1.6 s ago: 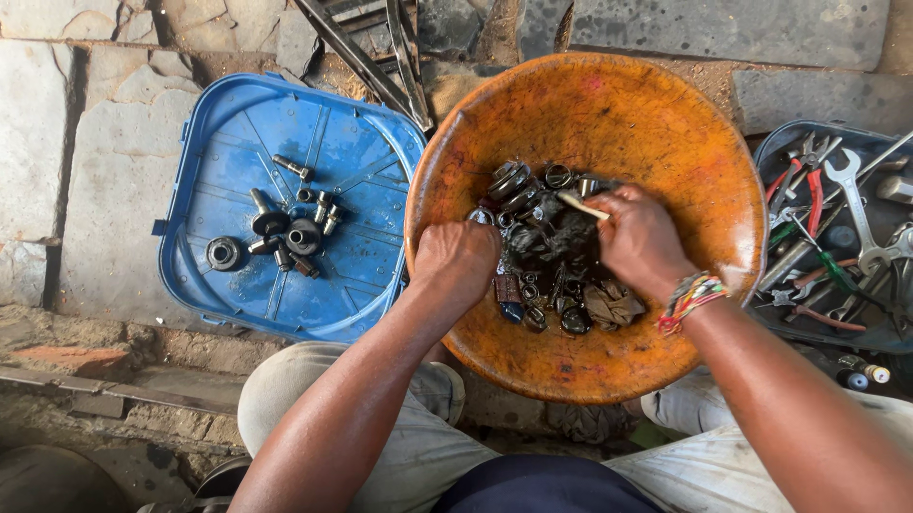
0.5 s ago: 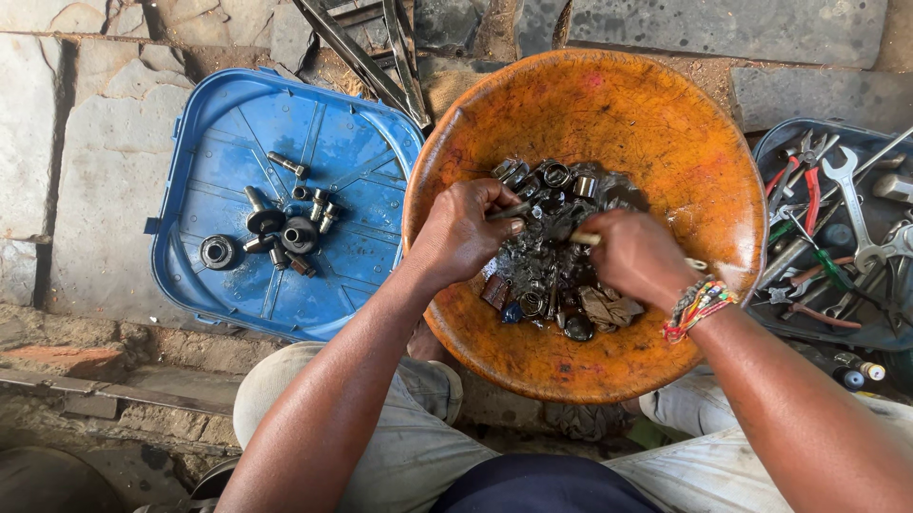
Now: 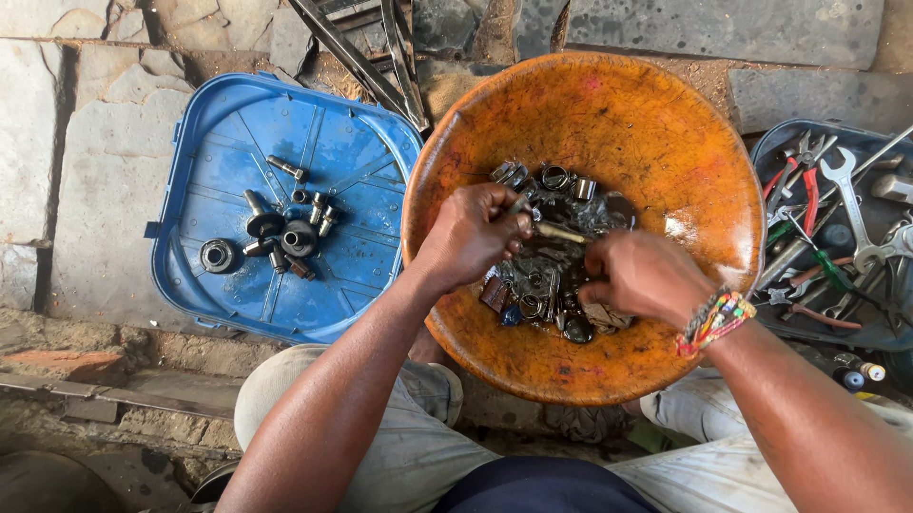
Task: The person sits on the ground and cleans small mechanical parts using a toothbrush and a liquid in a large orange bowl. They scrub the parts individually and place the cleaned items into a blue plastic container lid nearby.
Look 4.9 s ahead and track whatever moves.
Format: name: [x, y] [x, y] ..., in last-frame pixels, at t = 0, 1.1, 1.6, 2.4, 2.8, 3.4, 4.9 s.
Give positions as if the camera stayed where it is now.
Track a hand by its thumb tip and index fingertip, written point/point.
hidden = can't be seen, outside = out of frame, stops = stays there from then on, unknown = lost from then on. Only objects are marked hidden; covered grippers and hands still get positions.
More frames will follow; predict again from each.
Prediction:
cream toothbrush: [576, 237] [608, 231] [580, 221] [586, 220] [587, 219] [575, 223] [588, 203]
small metal part with a pin: [519, 205] [529, 219] [536, 223] [542, 220] [541, 217] [544, 214] [534, 213]
left hand: [526, 220]/[524, 227] [540, 233]/[536, 216] [556, 236]/[560, 206] [546, 245]/[549, 209] [547, 242]/[548, 203] [547, 235]/[557, 200] [528, 216]/[543, 195]
right hand: [588, 293]/[599, 269] [620, 243]/[617, 236] [608, 227]/[599, 220] [606, 229]/[596, 229] [607, 226]/[603, 223] [609, 221]/[598, 218] [595, 212]/[595, 214]

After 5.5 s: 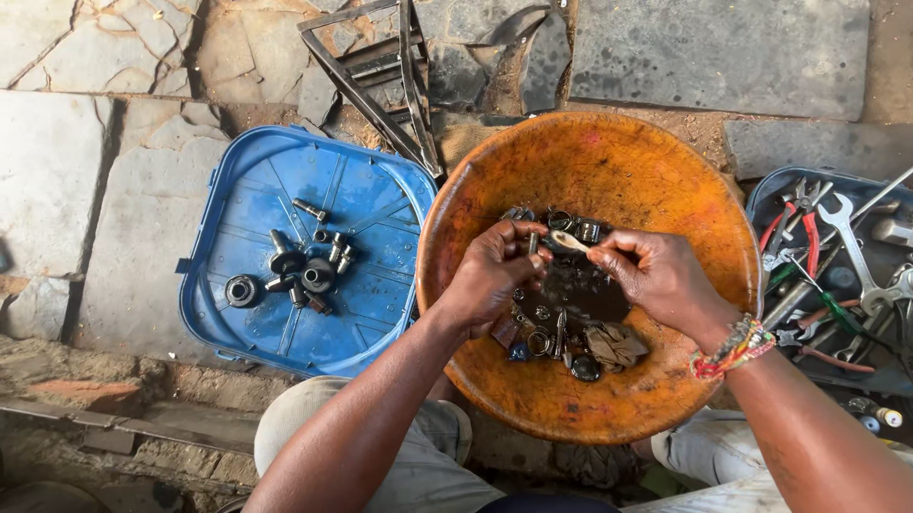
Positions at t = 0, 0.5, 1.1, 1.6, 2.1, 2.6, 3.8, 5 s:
cream toothbrush: [583, 248] [572, 248] [604, 274] [596, 242] [575, 242] [570, 241] [596, 257] [591, 250]
left hand: [540, 258]/[545, 234] [548, 258]/[561, 234] [543, 244]/[550, 219] [538, 251]/[552, 229] [532, 253]/[545, 228] [536, 262]/[540, 232] [548, 281]/[552, 239] [542, 271]/[557, 240]
right hand: [598, 262]/[593, 262] [590, 261]/[588, 257] [604, 278]/[618, 283] [596, 251]/[601, 253] [575, 249]/[594, 250] [578, 255]/[585, 257] [597, 261]/[603, 261] [595, 253]/[611, 255]

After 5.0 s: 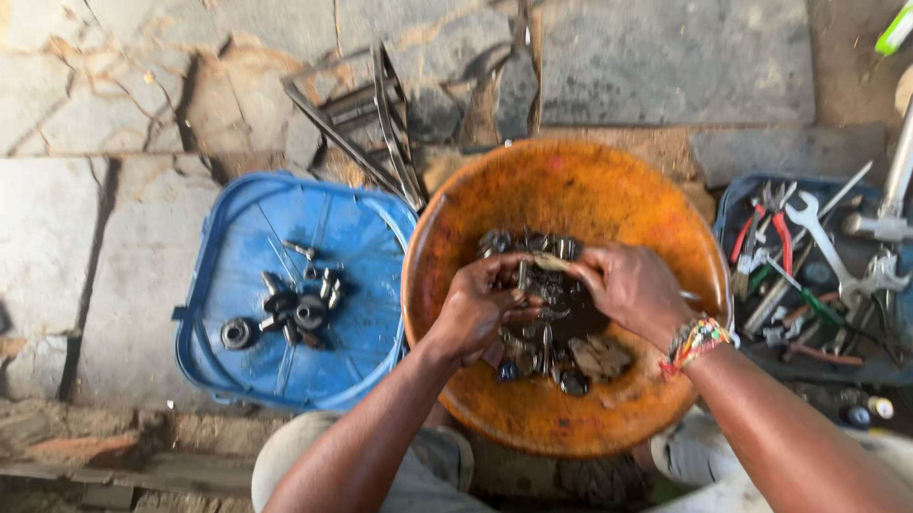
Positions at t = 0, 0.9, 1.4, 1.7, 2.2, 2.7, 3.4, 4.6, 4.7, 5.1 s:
cream toothbrush: [568, 266] [550, 264] [558, 272] [569, 265] [569, 298] [560, 274] [571, 259] [536, 273] [532, 285] [557, 247]
small metal part with a pin: [522, 278] [523, 278] [515, 272] [522, 270] [512, 265] [512, 276] [520, 290] [509, 281] [503, 282] [506, 264]
left hand: [522, 290]/[534, 260] [522, 271]/[536, 252] [523, 281]/[526, 253] [522, 281]/[530, 255] [514, 279]/[518, 248] [525, 295]/[522, 254] [533, 293]/[529, 299] [539, 299]/[516, 278] [536, 296]/[517, 276] [532, 281]/[522, 258]
right hand: [572, 270]/[587, 270] [560, 277]/[569, 275] [569, 284]/[576, 289] [575, 270]/[577, 271] [578, 296]/[589, 301] [569, 280]/[577, 275] [564, 278]/[569, 245] [563, 293]/[529, 268] [582, 305]/[542, 285] [575, 286]/[548, 247]

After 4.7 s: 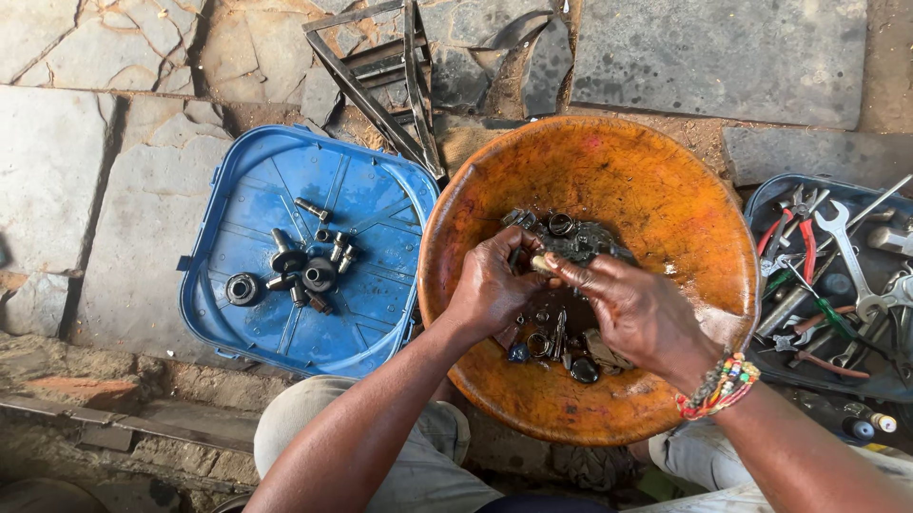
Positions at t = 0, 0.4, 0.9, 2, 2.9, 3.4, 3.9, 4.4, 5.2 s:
cream toothbrush: [552, 269] [586, 232] [551, 264] [567, 243] [570, 248] [572, 250] [572, 233] [559, 241] [558, 239]
small metal part with a pin: [525, 264] [531, 245] [523, 257] [539, 246] [541, 251] [524, 239] [526, 246] stops
left hand: [558, 281]/[540, 259] [558, 265]/[549, 240] [556, 270]/[548, 251] [549, 256]/[551, 243] [547, 255]/[546, 244] [517, 218]/[529, 219] [513, 220]/[533, 232] [514, 221]/[539, 231] [522, 230]/[549, 224]
right hand: [602, 295]/[563, 270] [600, 274]/[577, 231] [589, 281]/[563, 252] [593, 280]/[571, 237] [601, 272]/[583, 253] [580, 280]/[567, 225] [585, 270]/[573, 218] stops

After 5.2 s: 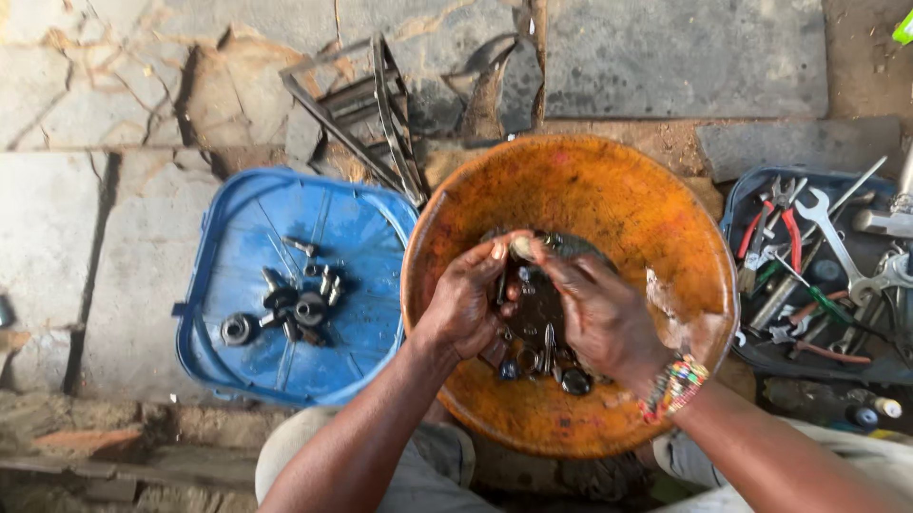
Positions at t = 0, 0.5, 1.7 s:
cream toothbrush: [534, 255] [580, 250] [570, 244]
small metal part with a pin: [505, 269] [495, 279] [525, 288]
left hand: [499, 249]/[526, 241] [497, 246]/[506, 241] [543, 304]/[517, 272]
right hand: [568, 278]/[548, 241] [573, 299]/[576, 281] [546, 288]/[536, 274]

